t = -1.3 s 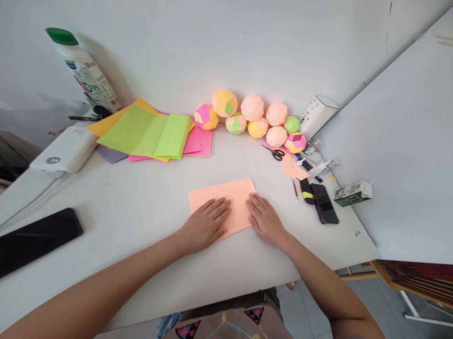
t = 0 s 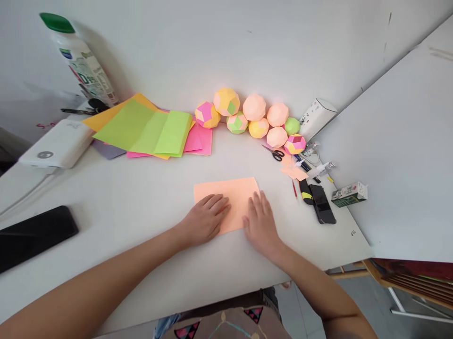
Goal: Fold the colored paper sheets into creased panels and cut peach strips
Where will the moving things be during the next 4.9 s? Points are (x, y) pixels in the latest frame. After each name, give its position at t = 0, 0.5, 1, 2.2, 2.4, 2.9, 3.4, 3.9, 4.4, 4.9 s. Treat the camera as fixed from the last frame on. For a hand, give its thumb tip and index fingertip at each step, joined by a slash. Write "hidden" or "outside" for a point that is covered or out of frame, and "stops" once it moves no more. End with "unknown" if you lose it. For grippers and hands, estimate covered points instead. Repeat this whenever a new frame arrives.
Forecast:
large peach paper sheet: (226, 205) (230, 202) (228, 194) (225, 194) (227, 194) (230, 197) (231, 189) stops
left hand: (221, 219)/(231, 208) (223, 221)/(229, 205) (200, 219)/(215, 194) (191, 216)/(213, 190) (191, 215)/(214, 191) (198, 219)/(215, 192) (209, 203)/(207, 180) (197, 199)/(206, 185) (195, 199)/(205, 182) (198, 199)/(204, 178)
right hand: (244, 216)/(248, 199) (275, 211)/(276, 197) (239, 219)/(227, 219) (242, 219)/(227, 220) (256, 220)/(244, 220) (276, 214)/(270, 215) (255, 185)/(250, 179) (237, 196)/(229, 193) (209, 212)/(206, 206) (260, 194)/(259, 190)

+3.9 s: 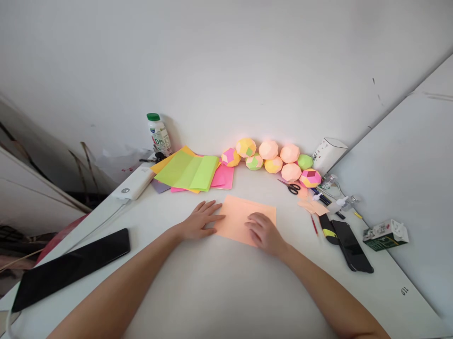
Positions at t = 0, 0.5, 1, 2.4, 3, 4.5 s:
large peach paper sheet: (244, 221) (246, 222) (247, 221) (264, 241) (244, 247) (239, 240)
left hand: (216, 230)/(225, 217) (215, 231)/(224, 215) (217, 231)/(223, 211) (245, 294)/(241, 229) (221, 213)/(217, 203) (230, 230)/(232, 219)
right hand: (252, 229)/(245, 226) (226, 245)/(223, 238) (275, 228)/(273, 223) (246, 288)/(239, 266) (281, 246)/(268, 237) (263, 303)/(245, 269)

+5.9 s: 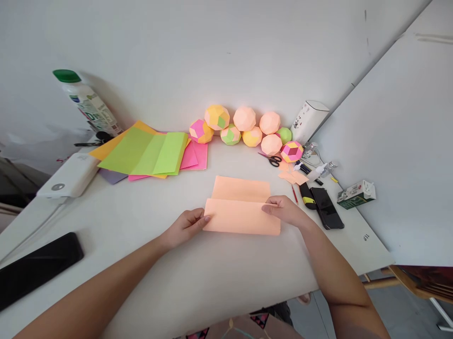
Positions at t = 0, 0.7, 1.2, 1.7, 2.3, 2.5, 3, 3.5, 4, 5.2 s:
left hand: (211, 216)/(196, 226) (211, 217)/(209, 216) (237, 271)/(239, 236) (236, 268)/(235, 233) (235, 268)/(233, 231) (234, 269)/(232, 231) (235, 269)/(232, 232) (234, 270)/(233, 232) (234, 271)/(232, 233) (232, 269)/(229, 229)
right hand: (262, 208)/(273, 213) (243, 223)/(233, 212) (241, 213)/(231, 207) (227, 206)/(215, 206) (230, 207)/(212, 203) (229, 207)/(210, 202) stops

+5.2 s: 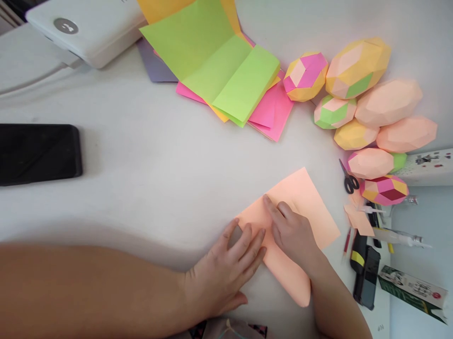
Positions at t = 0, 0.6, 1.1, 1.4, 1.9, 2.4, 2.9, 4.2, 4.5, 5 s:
large peach paper sheet: (289, 229) (288, 229) (289, 228) (289, 229) (289, 231) (290, 237) (277, 250) (264, 245) (267, 245) (270, 249)
left hand: (249, 299)/(266, 249) (247, 299)/(262, 246) (248, 286)/(249, 232) (248, 287)/(251, 237) (251, 268)/(245, 229) (243, 263)/(234, 232) (231, 281)/(212, 284) unknown
right hand: (280, 218)/(265, 196) (280, 217)/(267, 195) (280, 217)/(265, 196) (280, 217)/(266, 197) (278, 217)/(265, 196) (284, 226)/(275, 206) (332, 332)/(313, 298) (305, 289)/(304, 274) (300, 292)/(317, 281) (294, 295)/(329, 292)

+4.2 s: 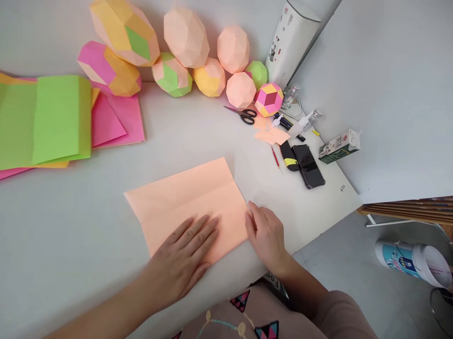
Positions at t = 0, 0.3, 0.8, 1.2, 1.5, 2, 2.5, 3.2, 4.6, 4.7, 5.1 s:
right hand: (251, 213)/(247, 204) (249, 219)/(255, 200) (247, 224)/(263, 200) (246, 224)/(257, 214) (250, 224)/(258, 230) (255, 224)/(259, 229) (257, 225)/(260, 225) (253, 222)/(262, 214) (251, 218)/(256, 227) stops

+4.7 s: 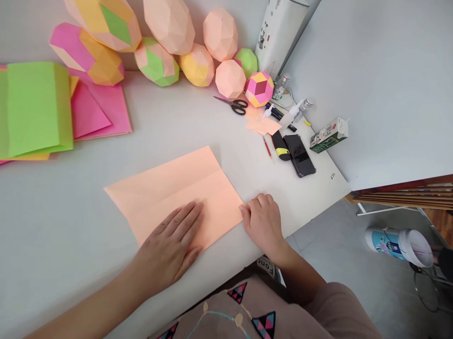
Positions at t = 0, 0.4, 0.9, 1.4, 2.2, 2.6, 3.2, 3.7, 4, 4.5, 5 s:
large peach paper sheet: (178, 205) (178, 205) (178, 205) (181, 204) (184, 203) (180, 199) (180, 198) (180, 199) (184, 185) (194, 179) (193, 180)
left hand: (201, 246)/(207, 212) (205, 253)/(214, 219) stops
right hand: (243, 206)/(249, 215) (243, 205)/(249, 215) (231, 216)/(250, 213) (248, 205)/(255, 205) (238, 212)/(247, 191) (221, 221)/(223, 198) (212, 223)/(218, 197) (213, 222)/(220, 191) (252, 196)/(251, 179) (203, 224)/(193, 223) (188, 228)/(171, 231)

